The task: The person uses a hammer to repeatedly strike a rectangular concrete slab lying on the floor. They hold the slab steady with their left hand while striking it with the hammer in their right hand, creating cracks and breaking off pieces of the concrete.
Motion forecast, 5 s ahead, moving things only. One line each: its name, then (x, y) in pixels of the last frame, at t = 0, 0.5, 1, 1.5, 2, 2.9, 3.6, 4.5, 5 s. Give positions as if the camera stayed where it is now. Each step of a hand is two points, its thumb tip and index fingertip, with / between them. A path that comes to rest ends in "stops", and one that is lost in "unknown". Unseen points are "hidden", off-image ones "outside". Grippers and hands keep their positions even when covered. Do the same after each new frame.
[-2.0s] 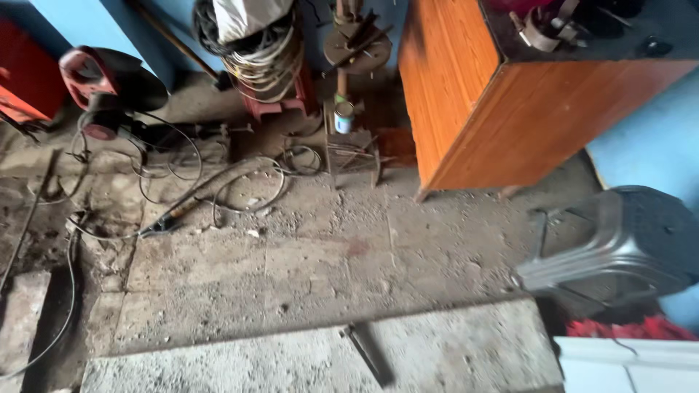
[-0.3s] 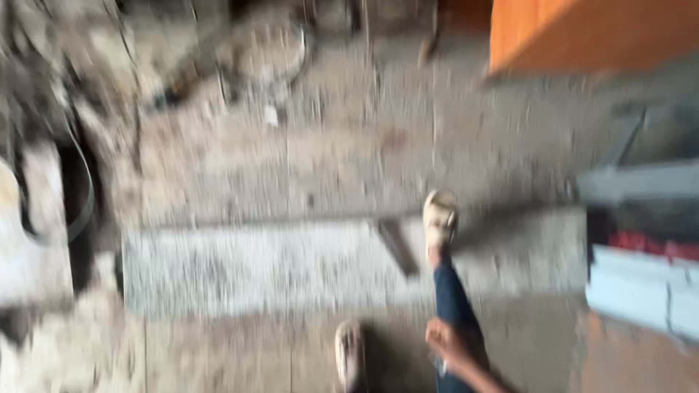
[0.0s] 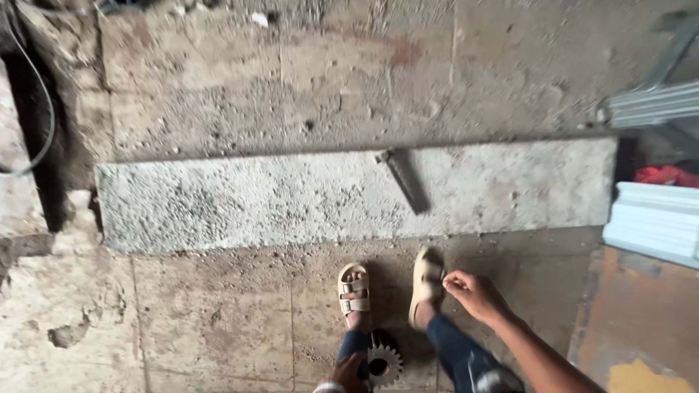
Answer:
metal-handled hammer: (399, 178) (409, 245) (428, 236) (406, 256) (392, 252) (367, 268) (380, 264) (449, 223) (432, 230)
long rectangular concrete slab: (355, 196) (355, 196) (355, 196) (350, 333) (338, 324) (330, 307) (346, 293) (365, 272) (369, 266)
right hand: (449, 289)/(451, 287) (426, 259)/(446, 236) (474, 218)/(487, 214) (425, 226)/(441, 239) (426, 244)/(442, 253) (419, 258)/(428, 275) (436, 264)/(448, 282) (494, 241)/(502, 258) (482, 253)/(490, 270)

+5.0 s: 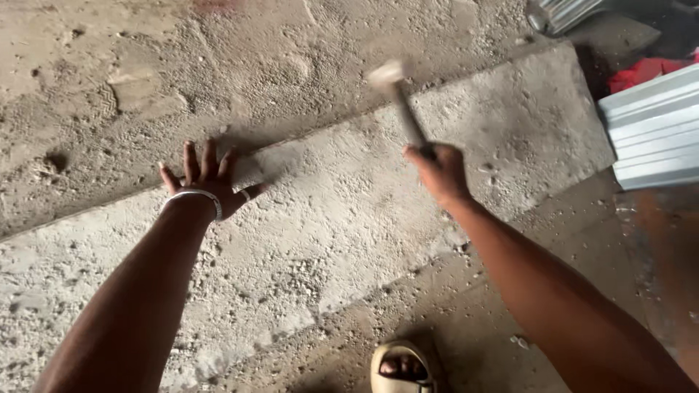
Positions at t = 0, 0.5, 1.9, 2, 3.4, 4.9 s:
metal-handled hammer: (406, 114) (438, 121) (443, 106) (451, 101) (654, 166) (559, 142)
long rectangular concrete slab: (289, 235) (295, 234) (328, 208) (330, 207) (380, 182) (357, 181)
left hand: (270, 189)/(237, 149) (268, 187)/(237, 148) (261, 188)/(235, 153) (263, 189)/(235, 154) (299, 163)/(289, 110) (237, 197)/(229, 136)
right hand: (411, 149)/(422, 168) (434, 152)/(450, 176) (446, 140)/(461, 164) (454, 136)/(465, 159) (642, 170)/(631, 181) (551, 154)/(541, 169)

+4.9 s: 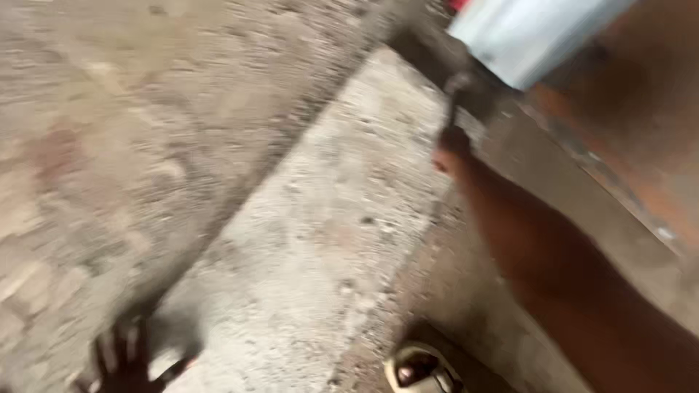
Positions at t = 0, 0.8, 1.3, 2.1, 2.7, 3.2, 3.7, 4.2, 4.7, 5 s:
metal-handled hammer: (452, 114) (314, 184) (333, 140) (245, 247) (226, 247) (230, 229) (238, 258) (246, 238) (218, 189) (254, 231)
long rectangular concrete slab: (300, 262) (251, 368) (248, 378) (239, 361) (235, 377) (217, 362) (215, 381) (223, 354) (233, 364) (236, 360)
left hand: (198, 356)/(154, 308) (248, 315)/(179, 283) (245, 335)/(166, 302) (221, 342)/(169, 306) (203, 337)/(168, 338) (200, 379)/(163, 330) (209, 392)/(175, 341) (212, 384)/(171, 336) (210, 379)/(142, 322) (203, 373)/(131, 324)
right hand: (452, 128)/(452, 144) (342, 211)/(349, 217) (295, 199)/(307, 213) (276, 263)/(293, 259) (251, 275)/(278, 268) (239, 270)/(269, 264) (267, 273)/(290, 263) (276, 254)/(296, 241) (226, 242)/(252, 237) (281, 254)/(308, 246)

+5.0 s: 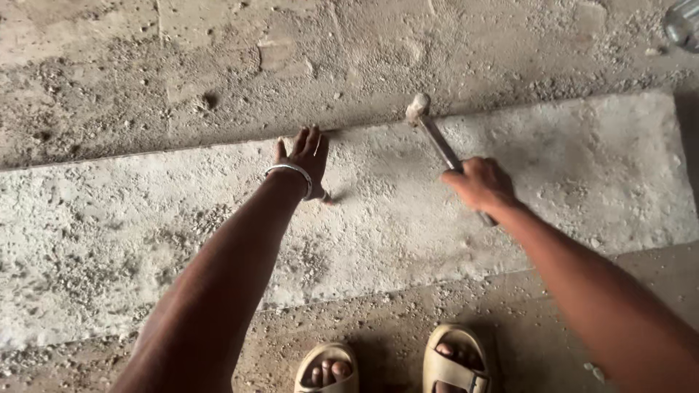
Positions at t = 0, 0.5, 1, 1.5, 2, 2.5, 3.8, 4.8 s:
metal-handled hammer: (440, 144) (474, 115) (514, 105) (484, 138) (485, 155) (564, 97) (589, 94) (533, 159)
long rectangular concrete slab: (349, 213) (353, 220) (359, 220) (354, 221) (355, 222) (355, 219) (361, 223) (370, 225)
left hand: (328, 200)/(325, 132) (333, 208)/(326, 132) (332, 203)/(329, 130) (330, 202)/(333, 133) (332, 202)/(341, 137) (335, 202)/(340, 136) (342, 203)/(337, 142) (351, 200)/(329, 150)
right hand: (442, 175)/(462, 188) (459, 153)/(475, 168) (496, 141)/(511, 162) (489, 167)/(507, 178) (481, 178)/(502, 193) (516, 134)/(521, 159) (551, 135)/(555, 162) (532, 178)/(550, 195)

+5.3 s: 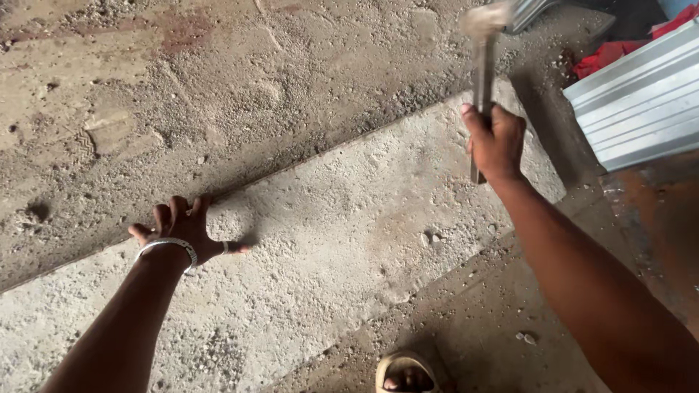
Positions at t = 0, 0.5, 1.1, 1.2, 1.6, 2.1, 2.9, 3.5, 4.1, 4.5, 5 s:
metal-handled hammer: (483, 79) (449, 137) (468, 131) (472, 128) (515, 83) (504, 97) (549, 61) (533, 105) (535, 121) (635, 83) (551, 141)
long rectangular concrete slab: (289, 267) (299, 258) (317, 245) (317, 243) (317, 246) (320, 245) (321, 244) (324, 242) (325, 241) (324, 241) (319, 243)
left hand: (247, 250)/(205, 199) (320, 236)/(304, 177) (350, 229)/(334, 178) (350, 229)/(334, 177) (349, 227)/(333, 179) (347, 224)/(331, 180) (346, 227)/(332, 181) (347, 224)/(333, 179) (346, 227)/(332, 183) stops
right hand: (463, 115)/(468, 132) (445, 158)/(463, 173) (466, 142)/(478, 160) (464, 148)/(481, 165) (487, 116)/(486, 131) (495, 117)/(504, 134) (531, 83)/(533, 105) (522, 110)/(527, 129) (526, 131)/(527, 146) (602, 107)/(589, 123) (547, 150)/(548, 174)

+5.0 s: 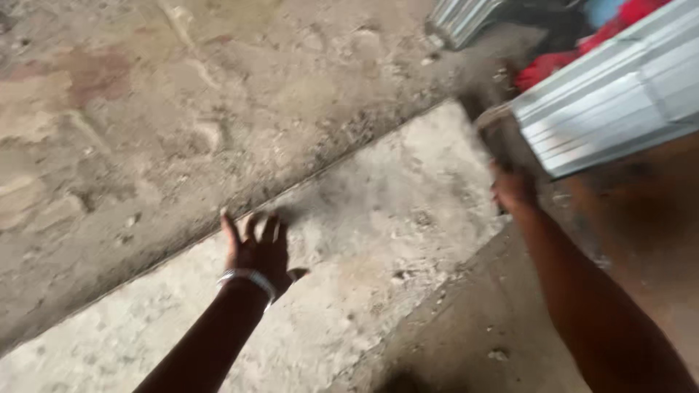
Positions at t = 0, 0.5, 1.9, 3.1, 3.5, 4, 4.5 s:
metal-handled hammer: (497, 147) (487, 147) (491, 192) (581, 171) (490, 201) (501, 174) (476, 184)
long rectangular concrete slab: (273, 295) (273, 299) (271, 277) (278, 267) (273, 267) (285, 265) (281, 263)
left hand: (308, 272)/(281, 217) (312, 272)/(286, 220) (323, 294)/(321, 226) (345, 311)/(365, 234) stops
right hand: (494, 157)/(496, 179) (477, 159)/(483, 175) (480, 204)/(483, 217) (552, 197)/(538, 204) (484, 220)/(487, 226) (495, 207)/(512, 205) (483, 210)/(499, 208)

